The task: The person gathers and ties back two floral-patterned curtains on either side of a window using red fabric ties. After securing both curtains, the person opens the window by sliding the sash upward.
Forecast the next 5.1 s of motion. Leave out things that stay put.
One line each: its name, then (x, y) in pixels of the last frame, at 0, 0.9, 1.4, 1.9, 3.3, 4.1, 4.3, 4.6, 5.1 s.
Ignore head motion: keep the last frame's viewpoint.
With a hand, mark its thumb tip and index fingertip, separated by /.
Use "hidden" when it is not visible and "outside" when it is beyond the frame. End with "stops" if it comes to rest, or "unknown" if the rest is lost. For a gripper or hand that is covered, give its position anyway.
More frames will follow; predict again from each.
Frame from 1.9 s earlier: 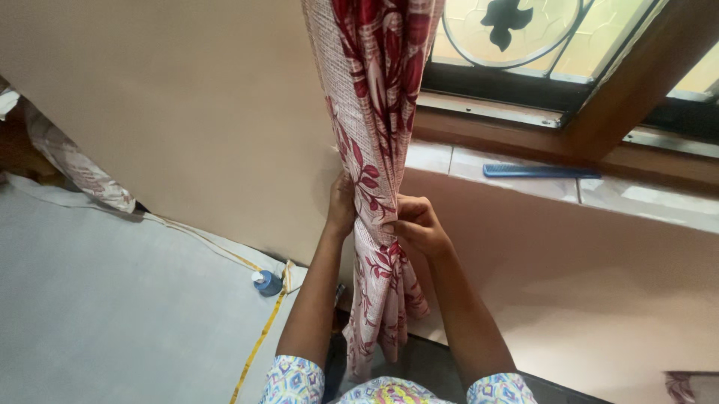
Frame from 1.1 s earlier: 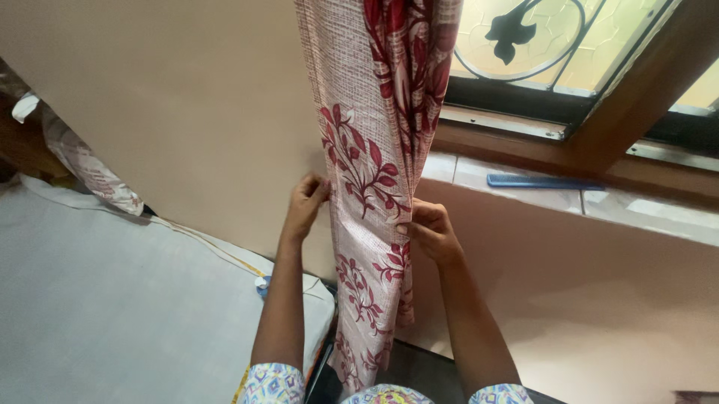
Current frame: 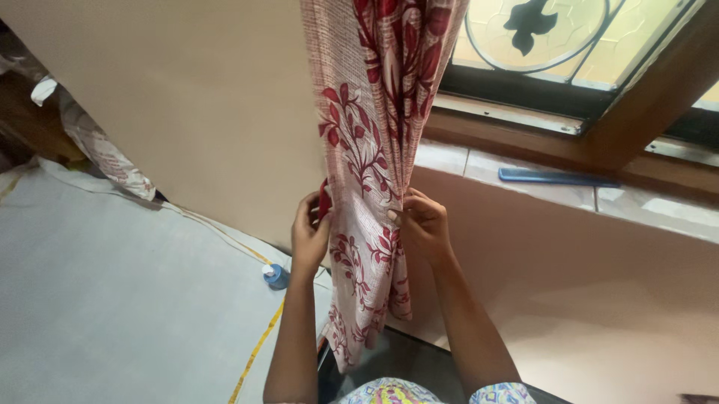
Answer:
red floral curtain: (374, 146) (384, 138) (386, 147) (373, 161) (379, 159) (346, 152) (338, 151) (331, 144) (346, 147)
red fabric tie: (325, 202) (350, 208) (350, 233) hidden (319, 235) (374, 204) (362, 207) (352, 212) (365, 221)
left hand: (330, 212)/(321, 194) (395, 227)/(377, 213) (378, 234)/(374, 224) (369, 261)/(370, 240) (339, 233)/(331, 220) (334, 242)/(321, 235) (332, 244)/(324, 254) (342, 242)/(339, 251) (344, 239)/(335, 243)
right hand: (392, 214)/(393, 212) (377, 231)/(382, 218) (431, 188)/(423, 178) (407, 193)/(389, 178) (439, 231)/(441, 222) (359, 228)/(367, 215) (352, 227)/(372, 207) (347, 233)/(345, 214) (354, 237)/(350, 219)

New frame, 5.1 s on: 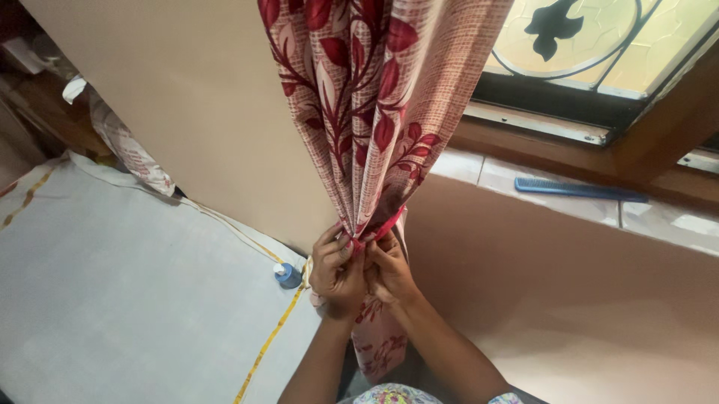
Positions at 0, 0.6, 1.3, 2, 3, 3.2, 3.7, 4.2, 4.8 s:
red floral curtain: (368, 151) (371, 145) (371, 140) (377, 144) (402, 129) (402, 133) (410, 127) (426, 126) (418, 91)
red fabric tie: (384, 227) (386, 220) (391, 212) (392, 217) (415, 205) (416, 206) (421, 202) (431, 219) (419, 246)
left hand: (363, 243)/(354, 248) (370, 238)/(365, 239) (366, 231)/(362, 227) (374, 241)/(370, 226) (389, 214)/(389, 195) (393, 217)/(391, 197) (405, 213)/(369, 196) (413, 211)/(429, 203) (410, 179)/(361, 124)
right hand: (372, 242)/(369, 224) (369, 235)/(369, 214) (379, 227)/(380, 209) (383, 231)/(380, 216) (396, 223)/(400, 199) (398, 223)/(399, 202) (424, 216)/(440, 202) (441, 200)/(436, 185) (457, 182)/(474, 132)

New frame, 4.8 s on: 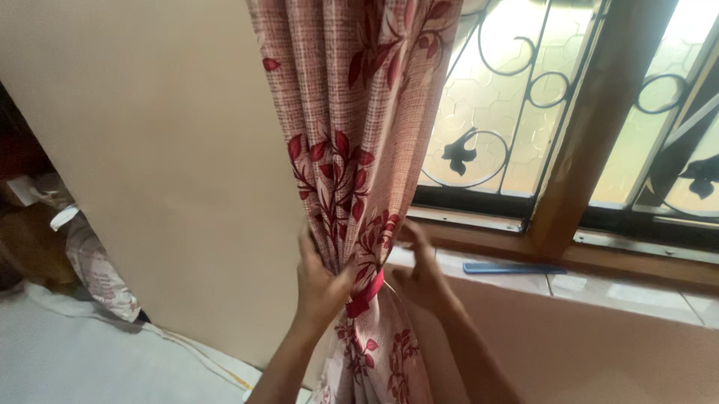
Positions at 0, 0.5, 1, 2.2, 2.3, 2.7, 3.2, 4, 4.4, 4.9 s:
red floral curtain: (354, 196) (356, 160) (356, 122) (207, 110) (210, 114) (234, 139) (264, 185) (289, 213) (289, 212) (292, 217)
red fabric tie: (366, 295) (366, 295) (366, 295) (366, 295) (366, 295) (366, 295) (366, 295) (299, 281) stops
left hand: (355, 256)/(317, 219) (360, 157)/(316, 135) (337, 129)/(340, 91) (220, 114)/(105, 70) (215, 116)/(99, 74) (203, 156)/(170, 106) (243, 217)/(240, 179) (273, 254)/(281, 251) (292, 289)/(274, 275) (289, 296)/(286, 290)
right hand: (392, 261)/(398, 223) outside outside outside outside outside (221, 124)/(214, 45) (279, 312)/(296, 296) (285, 320)/(294, 295) (288, 323)/(289, 303)

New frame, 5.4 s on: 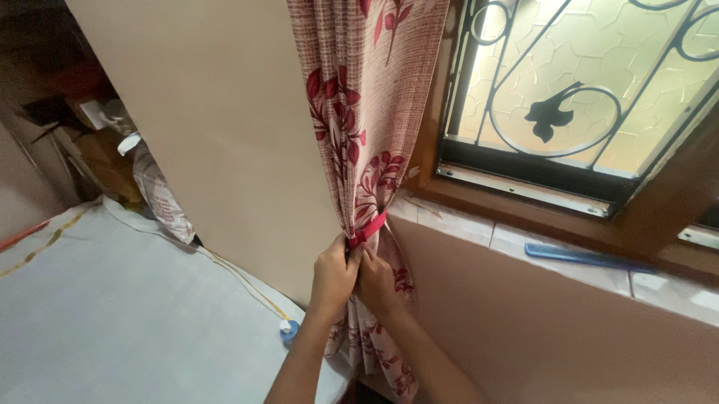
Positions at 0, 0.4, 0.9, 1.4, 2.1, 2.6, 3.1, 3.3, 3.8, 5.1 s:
red floral curtain: (363, 163) (367, 162) (366, 151) (375, 184) (360, 133) (373, 154) (375, 87) stops
red fabric tie: (367, 230) (373, 229) (370, 224) (385, 241) (385, 241) (385, 241) (385, 241) (385, 241) hidden hidden
left hand: (359, 245)/(353, 236) (360, 236)/(356, 236) (348, 189)/(341, 166) (360, 167)/(359, 150) (370, 236)/(353, 207) (360, 246)/(342, 220) (436, 228)/(416, 201) (483, 184)/(479, 147) (492, 69)/(488, 23) (498, 65)/(484, 19)
right hand: (349, 270)/(355, 248) (352, 263)/(355, 252) (358, 242)/(365, 246) (315, 109)/(405, 13) (345, 207)/(362, 145) (385, 276)/(384, 241) (454, 228)/(450, 206) (487, 173)/(485, 159) (498, 51)/(494, 38) (551, 28)/(552, 34)

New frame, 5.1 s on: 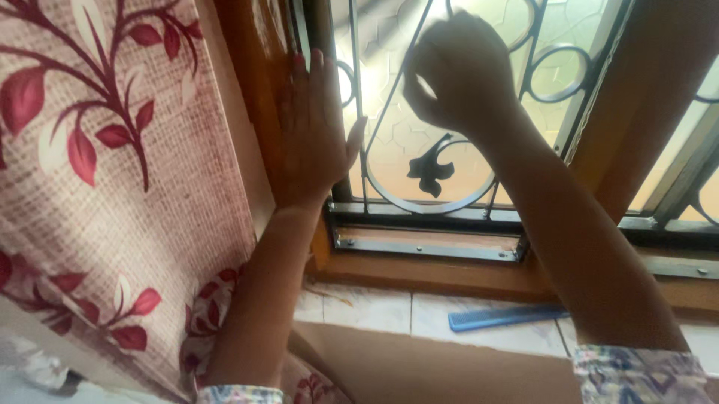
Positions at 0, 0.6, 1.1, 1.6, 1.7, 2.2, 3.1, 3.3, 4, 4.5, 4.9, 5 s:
frosted glass sliding window pane: (477, 151) (477, 151) (485, 81) (487, 82) (489, 79) (491, 82) (509, 79) (520, 77) (536, 87) (562, 88) (565, 101) (558, 95)
left hand: (365, 115)/(327, 60) (349, 110)/(343, 63) (363, 111)/(336, 57) (360, 107)/(331, 59) (360, 108)/(332, 61) (359, 106)/(332, 61) (373, 112)/(345, 60) (379, 110)/(349, 60) (387, 121)/(363, 67) (403, 130)/(392, 87) (484, 138)/(474, 111) (486, 126)/(454, 91)
right hand: (418, 62)/(421, 70) (356, 51)/(343, 10) (326, 30)/(322, 6) (331, 31)/outside (331, 31)/(324, 0) (345, 36)/(351, 5) (363, 84)/(349, 58) (373, 84)/(360, 51) (421, 96)/(413, 56) (451, 151)/(461, 104) (479, 145)/(489, 132) (475, 147)/(491, 127)

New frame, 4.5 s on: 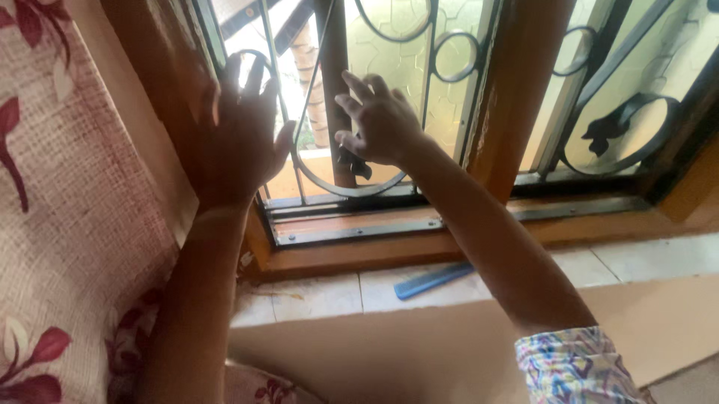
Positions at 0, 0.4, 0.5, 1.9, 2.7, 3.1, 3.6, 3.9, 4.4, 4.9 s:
frosted glass sliding window pane: (421, 73) (425, 83) (422, 80) (435, 85) (450, 99) (488, 102) (612, 87) outside stops
left hand: (293, 122)/(272, 81) (366, 121)/(353, 98) (368, 111)/(334, 83) (374, 93)/(354, 75) (412, 76)/(366, 37) (410, 82)/(396, 59) (403, 69)/(373, 54) (457, 89)/(423, 67) (465, 54)/(418, 25) outside
right hand: (344, 138)/(345, 94) (364, 128)/(369, 115) (360, 130)/(370, 111) (344, 136)/(355, 117) (458, 168)/(489, 137) (475, 174)/(514, 144) (466, 178)/(510, 139) (452, 180)/(489, 134) (494, 125)/(529, 85) (496, 104)/(514, 57)

